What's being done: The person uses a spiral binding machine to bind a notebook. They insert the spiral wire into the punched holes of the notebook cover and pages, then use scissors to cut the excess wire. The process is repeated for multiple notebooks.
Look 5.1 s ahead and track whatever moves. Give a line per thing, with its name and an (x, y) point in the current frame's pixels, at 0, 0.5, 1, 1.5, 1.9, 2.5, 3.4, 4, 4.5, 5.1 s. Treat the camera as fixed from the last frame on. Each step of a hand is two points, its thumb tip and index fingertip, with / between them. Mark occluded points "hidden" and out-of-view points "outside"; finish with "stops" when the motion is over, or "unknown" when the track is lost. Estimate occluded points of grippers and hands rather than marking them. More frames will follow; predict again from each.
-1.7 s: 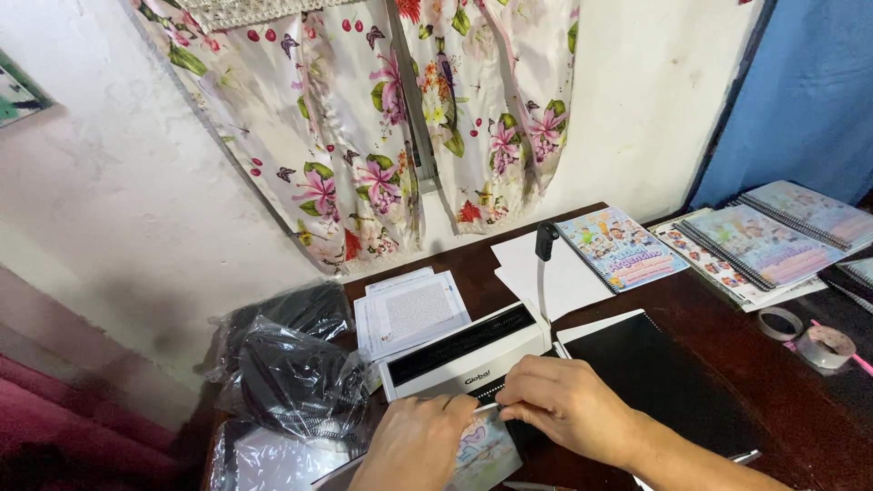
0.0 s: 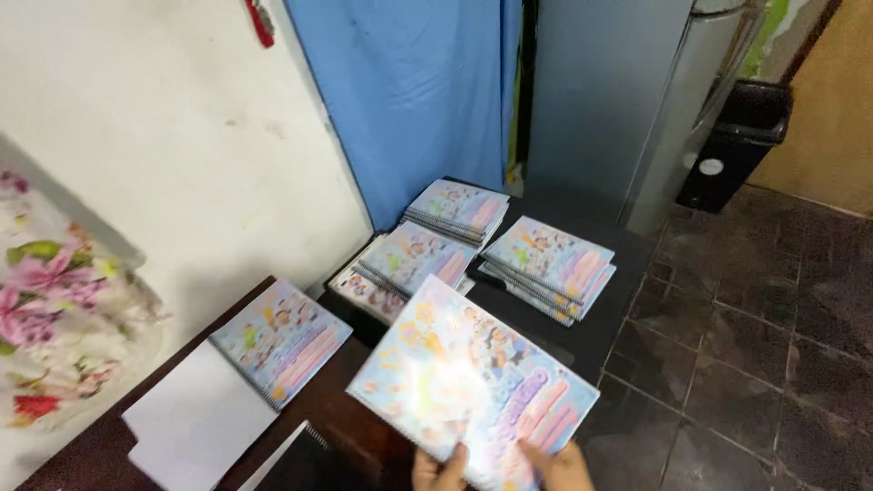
spiral-bound pastel notebook: (473, 386) (612, 255) (704, 278) stops
punched Futbol Argentino notebook with black back: (303, 468) (303, 468) (303, 468) (341, 482) outside outside outside outside outside outside
right hand: (522, 442)/(527, 411) (643, 282)/(642, 277) (681, 408)/(680, 399) (489, 451)/(511, 429) outside/(437, 480) outside outside outside outside outside/(326, 474)

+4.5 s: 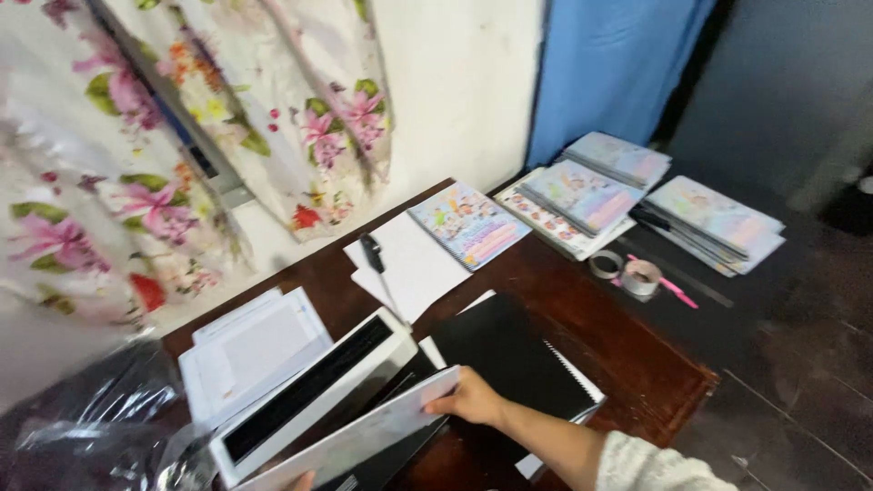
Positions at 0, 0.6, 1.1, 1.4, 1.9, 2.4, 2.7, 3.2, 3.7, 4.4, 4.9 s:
punched Futbol Argentino notebook with black back: (357, 436) (387, 414) (383, 411) (358, 387) (337, 374) stops
black spiral coil: hidden hidden hidden hidden hidden hidden hidden (215, 475) outside (443, 439) (443, 403)
right hand: (425, 411)/(420, 398) (442, 400)/(439, 383) (443, 395)/(440, 385) (427, 397)/(425, 388) (395, 380)/(399, 365) (405, 357)/(405, 354) (454, 335)/(453, 340) (533, 392)/(530, 396) outside/(401, 460) (447, 445)/(440, 425) (439, 405)/(435, 394)

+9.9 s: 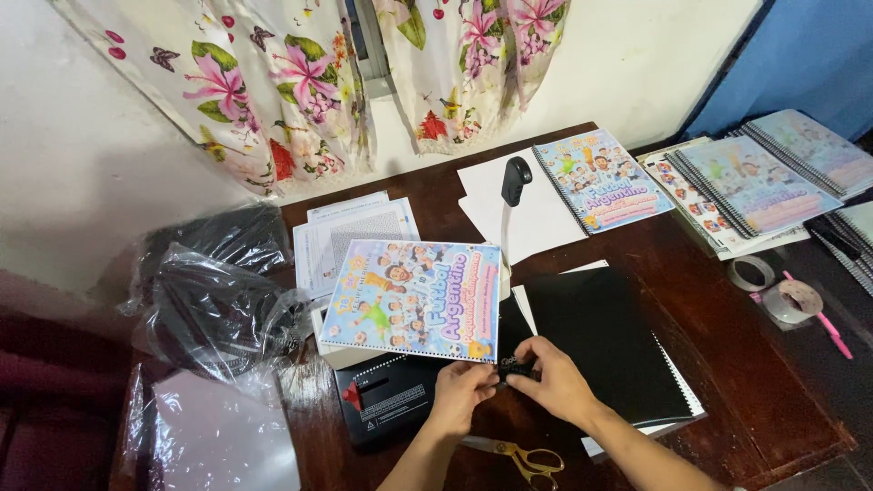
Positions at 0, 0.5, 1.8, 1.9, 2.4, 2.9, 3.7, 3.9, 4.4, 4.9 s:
left hand: (484, 359)/(488, 366) (482, 356)/(485, 367) (474, 359)/(477, 367) (472, 355)/(476, 367) (472, 364)/(475, 368) (470, 365)/(471, 367) (466, 363)/(467, 370) stops
right hand: (514, 371)/(518, 356) (517, 375)/(521, 364) (520, 375)/(525, 377) (518, 378)/(524, 373) (518, 387)/(527, 374) (522, 383)/(527, 378) (523, 382)/(528, 378) (523, 382)/(528, 378) (522, 381)/(529, 373) (522, 387)/(529, 380)

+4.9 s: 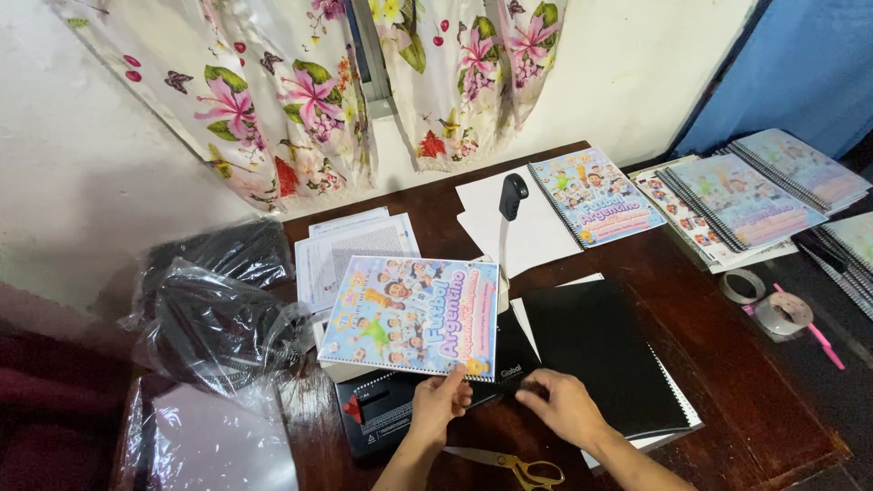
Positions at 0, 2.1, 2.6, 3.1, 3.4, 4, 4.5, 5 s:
punched Futbol Argentino notebook with black back: (411, 316) hidden hidden (399, 337) (422, 319) (419, 322) (424, 326) (417, 322)

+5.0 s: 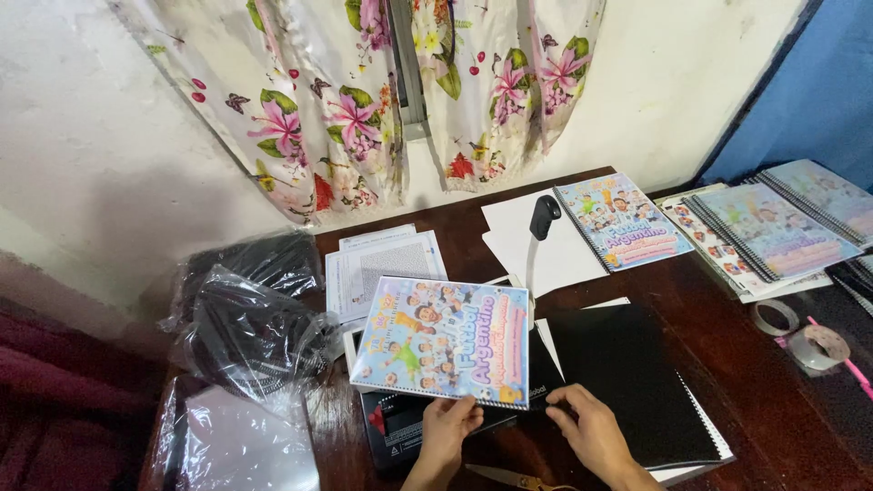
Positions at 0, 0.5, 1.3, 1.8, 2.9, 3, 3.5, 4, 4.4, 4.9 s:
black spiral coil: (536, 408) (534, 394) (536, 397) (533, 397) (531, 396) (532, 397) (530, 396) (525, 399) stops
left hand: (471, 395)/(472, 394) (473, 387)/(474, 385) (471, 393)/(470, 391) (459, 384)/(463, 395) (454, 383)/(454, 394) (453, 384)/(454, 390) (454, 389)/(455, 388) (446, 384)/(447, 396) (446, 385)/(447, 389) (444, 391)/(449, 389)

